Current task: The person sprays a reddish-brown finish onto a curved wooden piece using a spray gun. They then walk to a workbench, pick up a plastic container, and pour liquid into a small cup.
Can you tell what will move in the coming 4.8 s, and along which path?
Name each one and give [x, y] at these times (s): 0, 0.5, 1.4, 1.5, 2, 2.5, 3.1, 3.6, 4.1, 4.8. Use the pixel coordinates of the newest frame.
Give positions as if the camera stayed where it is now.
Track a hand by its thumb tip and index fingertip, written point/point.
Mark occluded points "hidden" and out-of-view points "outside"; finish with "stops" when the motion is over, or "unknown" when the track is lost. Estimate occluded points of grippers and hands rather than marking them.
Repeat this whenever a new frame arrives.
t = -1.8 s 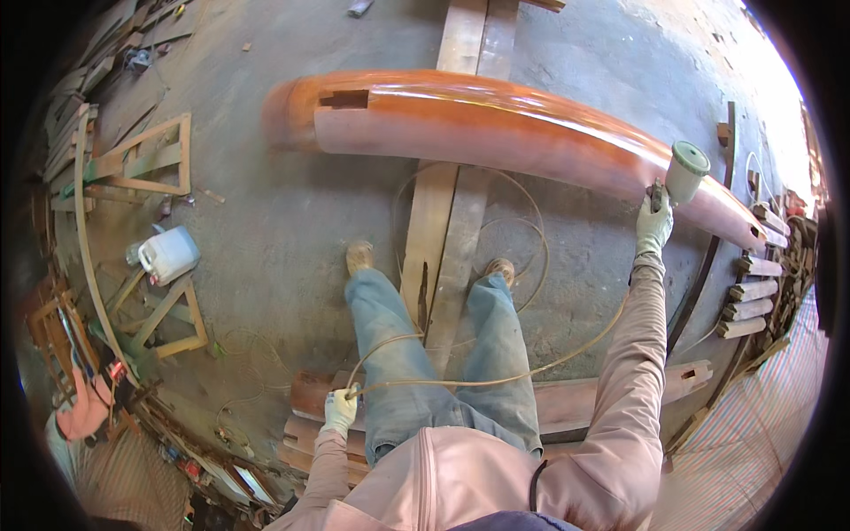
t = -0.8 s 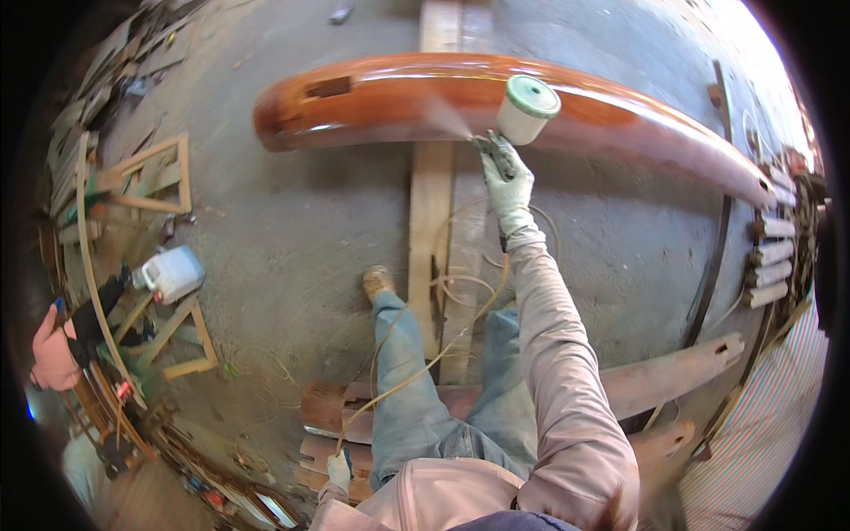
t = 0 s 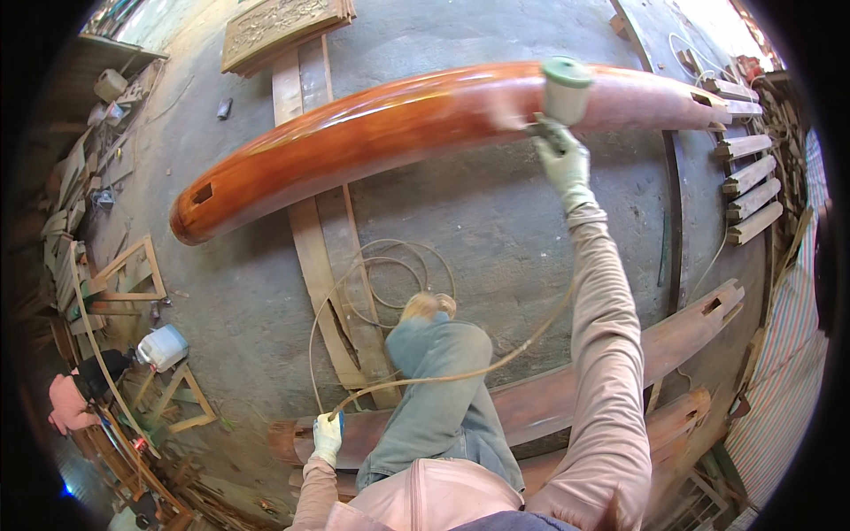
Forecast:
spray gun with green-lidded cup: [560, 109] [574, 66] [570, 115] [595, 125] [716, 153] [695, 113] [708, 81] [663, 51] [742, 94] [742, 136]
thin tan air hose: [445, 378] [507, 295] [521, 264] [532, 261] [637, 269] [666, 241] [697, 195] [682, 172] [722, 190] [727, 210]
left hand: [338, 410]/[337, 422] [390, 374]/[385, 386] [431, 344]/[421, 362] [434, 350]/[423, 366] [526, 339]/[516, 357] [578, 304]/[566, 319] [647, 247]/[636, 260] [641, 254]/[633, 270] [685, 237]/[678, 248] [694, 254]/[685, 263]
right hand: [537, 139]/[539, 116] [561, 90]/[560, 77] [568, 150]/[565, 131] [586, 155]/[587, 136] [699, 162]/[705, 156] [694, 136]/[689, 120] [707, 100]/[704, 89] [665, 62]/[659, 58] [735, 102]/[736, 98] [740, 152]/[739, 143]

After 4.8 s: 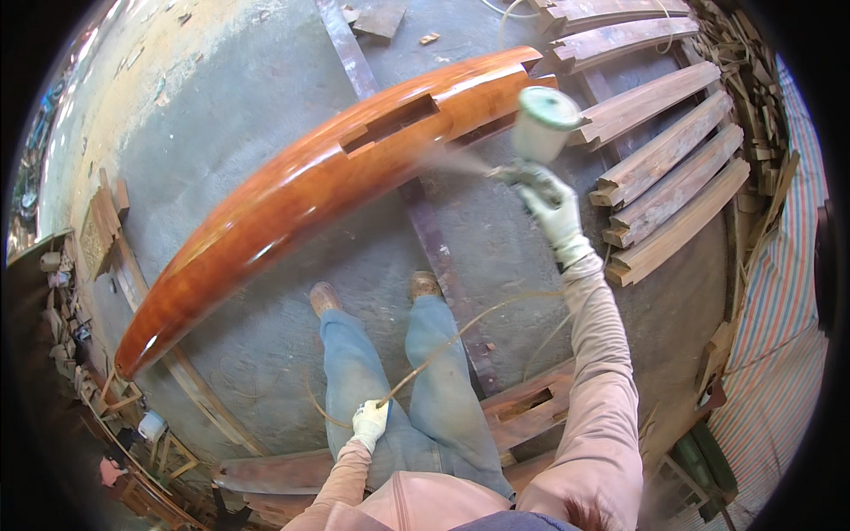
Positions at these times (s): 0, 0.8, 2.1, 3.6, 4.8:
spray gun with green-lidded cup: [535, 146] [388, 191] [384, 257] [531, 233] [398, 308]
thin tan air hose: [438, 352] [366, 396] [339, 327] [361, 347] [335, 373]
left hand: [387, 402]/[382, 405] [356, 418]/[356, 417] [327, 310]/[320, 315] [285, 337]/[283, 348] [320, 365]/[316, 365]
right hand: [522, 195]/[522, 169] [381, 236]/[376, 210] [378, 286]/[378, 270] [507, 229]/[518, 221] [384, 309]/[387, 297]

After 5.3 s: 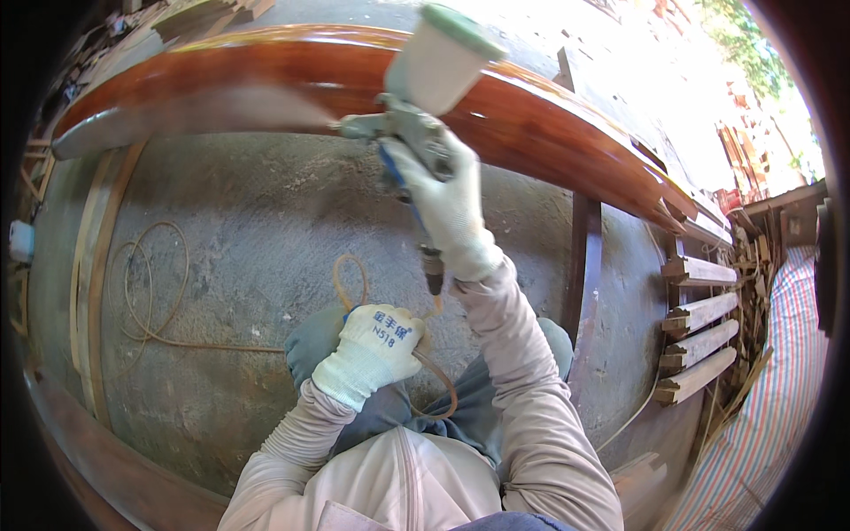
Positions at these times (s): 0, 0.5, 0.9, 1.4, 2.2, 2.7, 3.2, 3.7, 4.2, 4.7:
spray gun with green-lidded cup: [420, 100] [725, 254] [743, 106] hidden hidden hidden [71, 125] [106, 153] [67, 155] [118, 186]
thin tan air hose: [445, 380] [430, 332] [477, 355] hidden hidden hidden [28, 281] [44, 305] [42, 325] [63, 280]
left hand: [417, 344]/[411, 338] [393, 293]/[383, 300] [402, 312]/[394, 322] unknown
right hand: [389, 146]/[394, 107] [702, 245]/[702, 243] [726, 132]/[717, 117] unknown

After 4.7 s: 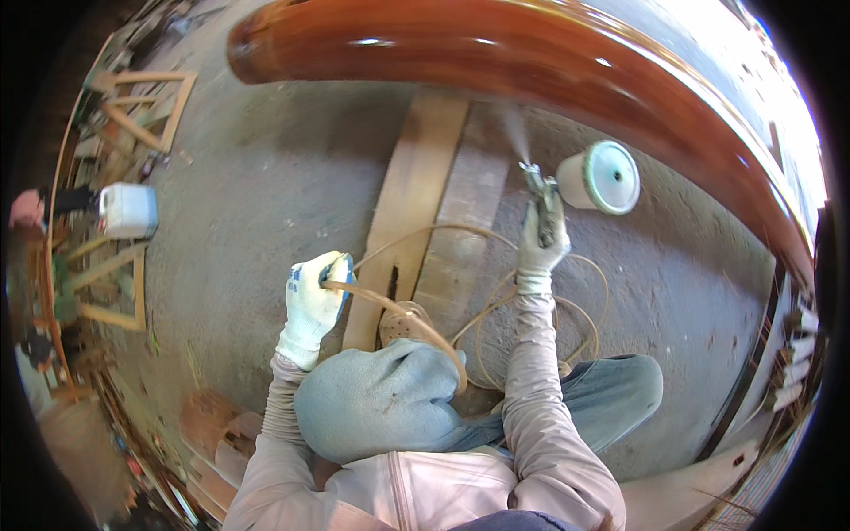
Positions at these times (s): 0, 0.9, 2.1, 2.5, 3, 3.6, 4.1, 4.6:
spray gun with green-lidded cup: [576, 185] [564, 157] [749, 289] [775, 293] [767, 361] [748, 313] [789, 339] [794, 313]
thin tan air hose: [418, 323] [474, 286] [628, 430] [642, 433] [677, 320] [705, 347] [751, 320] [727, 362]
left hand: [343, 258]/[341, 267] [419, 237]/[407, 239] [606, 387]/[607, 385] [641, 404]/[640, 402] [643, 370]/[641, 366] [647, 413]/[646, 407] [731, 337]/[733, 347] [662, 424]/[664, 417]
right hand: [532, 207]/[552, 191] [522, 204]/[540, 177] [721, 301]/[736, 292] [755, 295]/[763, 288] [751, 356]/[759, 352] [734, 310]/[737, 307] [781, 327]/[784, 329] [779, 322]/[779, 318]

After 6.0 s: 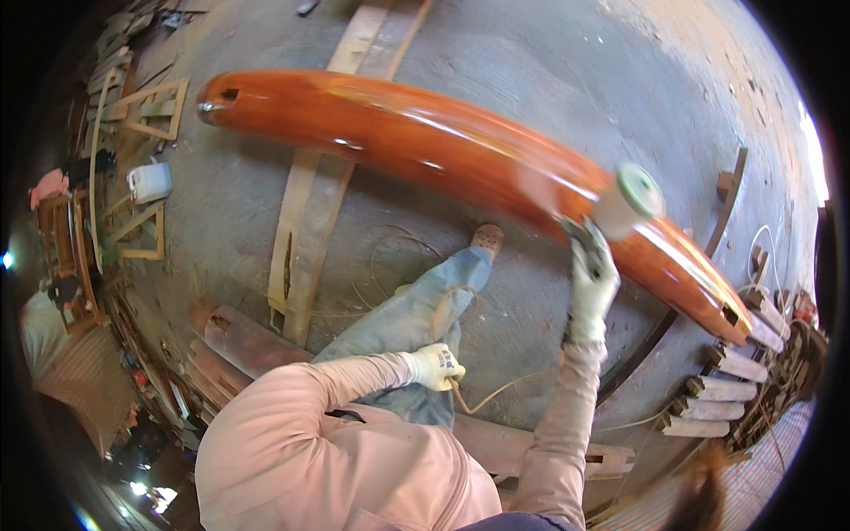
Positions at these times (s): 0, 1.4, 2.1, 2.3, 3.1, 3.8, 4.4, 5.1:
spray gun with green-lidded cup: [611, 215] [366, 168] [639, 368] [656, 326] [676, 361] [724, 383] [764, 349] [772, 354]
thin tan air hose: [471, 409] [315, 346] [454, 448] [485, 470] [591, 450] [640, 466] [701, 437] [711, 425]
left hand: [451, 385]/[452, 379] [326, 353]/[328, 347] [424, 423]/[421, 415] [450, 433]/[453, 427] [556, 435]/[553, 428] [597, 454]/[593, 449] [653, 428]/[646, 427] [665, 422]/[659, 421]
right hand: [578, 245]/[588, 223] [335, 199]/[345, 181] [607, 366]/[622, 360] [630, 340]/[643, 326] [656, 378]/[665, 369] [711, 389]/[717, 383] [756, 361]/[757, 353] [763, 358]/[765, 353]

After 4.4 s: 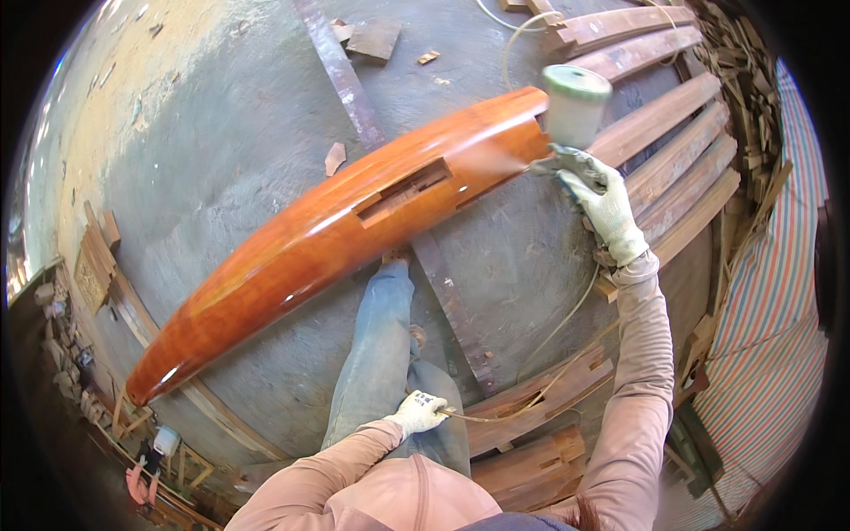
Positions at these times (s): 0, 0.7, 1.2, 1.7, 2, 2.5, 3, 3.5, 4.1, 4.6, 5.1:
spray gun with green-lidded cup: [568, 127] [625, 95] [630, 238] [477, 316] [519, 279] [522, 259] [518, 275] [491, 366] [381, 351] [227, 439] [318, 501]
thin tan air hose: [498, 419] [497, 402] [453, 417] [416, 437] [425, 417] [424, 405] [427, 410] [438, 431] [413, 438] [320, 448] hidden
left hand: [450, 412]/[441, 412] [450, 402]/[446, 403] [426, 402]/[415, 405] [396, 397]/[392, 392] [384, 395]/[377, 390] [371, 394]/[365, 388] [373, 402]/[365, 395] [406, 401]/[399, 395] [413, 406]/[411, 404] [275, 420]/[279, 414] [342, 465]/[337, 464]
right hand: [563, 174]/[561, 152] [606, 127]/[608, 112] [598, 252]/[610, 242] [459, 347]/[470, 329] [494, 299]/[504, 286] [498, 274]/[509, 265] [493, 291]/[503, 281] [466, 399]/[478, 378] [380, 372]/[371, 353] [267, 455]/[247, 442] [337, 496]/[328, 497]

